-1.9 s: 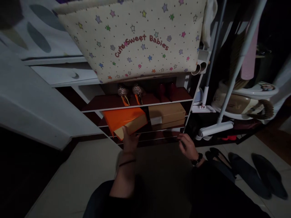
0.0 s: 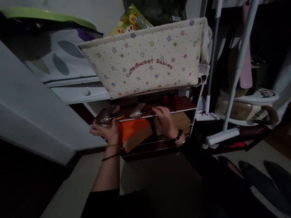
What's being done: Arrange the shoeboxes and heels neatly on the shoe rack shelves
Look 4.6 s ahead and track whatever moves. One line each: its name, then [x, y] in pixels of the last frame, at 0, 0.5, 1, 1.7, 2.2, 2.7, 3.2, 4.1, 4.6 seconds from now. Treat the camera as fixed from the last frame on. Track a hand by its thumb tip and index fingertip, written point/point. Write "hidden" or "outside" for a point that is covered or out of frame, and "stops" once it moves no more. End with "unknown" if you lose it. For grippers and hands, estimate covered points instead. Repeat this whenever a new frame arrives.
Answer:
dark red high heel: [176, 99] [176, 98] [176, 101] [182, 101] stops
left hand: [115, 121]/[98, 120] [168, 100]/[162, 95] [167, 106]/[162, 107] [170, 118]/[165, 110] [170, 155]/[176, 149] [172, 171]/[173, 165] [148, 132]/[150, 150] [138, 141]/[149, 160] [159, 136]/[153, 148]
right hand: [157, 117]/[152, 109] [171, 102]/[176, 93] [181, 105]/[172, 101] [189, 121]/[183, 109] [175, 145]/[170, 145] [170, 154]/[168, 152] [182, 126]/[181, 141] [192, 127]/[189, 150] [178, 137]/[184, 143]

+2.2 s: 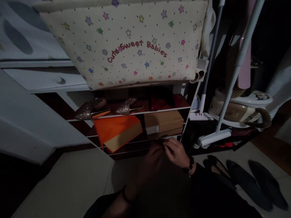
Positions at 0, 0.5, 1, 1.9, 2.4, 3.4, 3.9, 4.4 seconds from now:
left hand: [161, 158]/[167, 152] [162, 174]/[163, 168] [134, 133]/[136, 154] [122, 143]/[135, 166] [148, 137]/[141, 151] [149, 136]/[148, 132] [144, 137]/[150, 136] unknown
right hand: [166, 148]/[161, 147] [161, 156]/[159, 154] [175, 128]/[173, 144] [186, 129]/[181, 155] [170, 140]/[176, 146] [177, 127]/[179, 118] [168, 138]/[174, 125] [164, 149]/[158, 136]

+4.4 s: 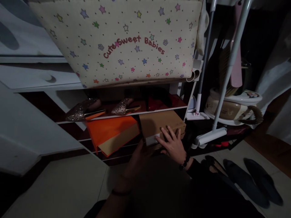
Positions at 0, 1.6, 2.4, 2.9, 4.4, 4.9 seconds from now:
orange shoebox: [112, 134] [112, 134] [112, 134] [112, 134] [108, 136] [92, 159]
brown UGG shoebox: [162, 126] [174, 153] [164, 140] [157, 125] [154, 128] [154, 128]
right hand: [162, 149]/[155, 135] [189, 197]/[209, 165] [182, 157]/[177, 152] [163, 129]/[160, 128] [103, 152]/[89, 148] [98, 192]/[81, 188]

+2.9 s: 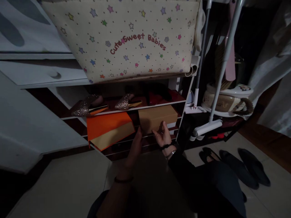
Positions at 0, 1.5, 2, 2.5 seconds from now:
orange shoebox: [110, 129] [112, 130] [101, 149] [110, 157]
right hand: [163, 122]/[161, 122] [109, 144]/[96, 141] [108, 177]/[93, 173] [119, 199]/[147, 157]

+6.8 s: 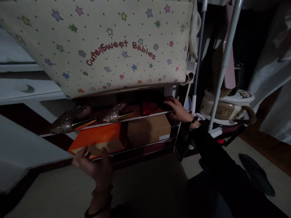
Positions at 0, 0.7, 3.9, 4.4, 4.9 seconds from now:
dark red high heel: [168, 104] [166, 99] stops
left hand: [111, 146]/[98, 142] [149, 119]/[143, 111] unknown
right hand: [173, 113]/[163, 103] [162, 96]/[164, 91] [161, 103]/[165, 93] [168, 110]/[171, 100] [116, 123]/[110, 108]

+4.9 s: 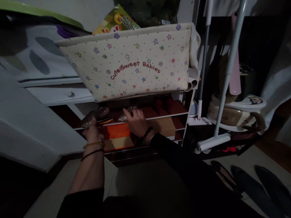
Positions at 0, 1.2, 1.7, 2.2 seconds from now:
glittery high heel: [127, 115] [137, 106] stops
right hand: [128, 121]/[123, 109] [135, 113]/[140, 101] [140, 117]/[143, 103] [145, 122]/[145, 108]

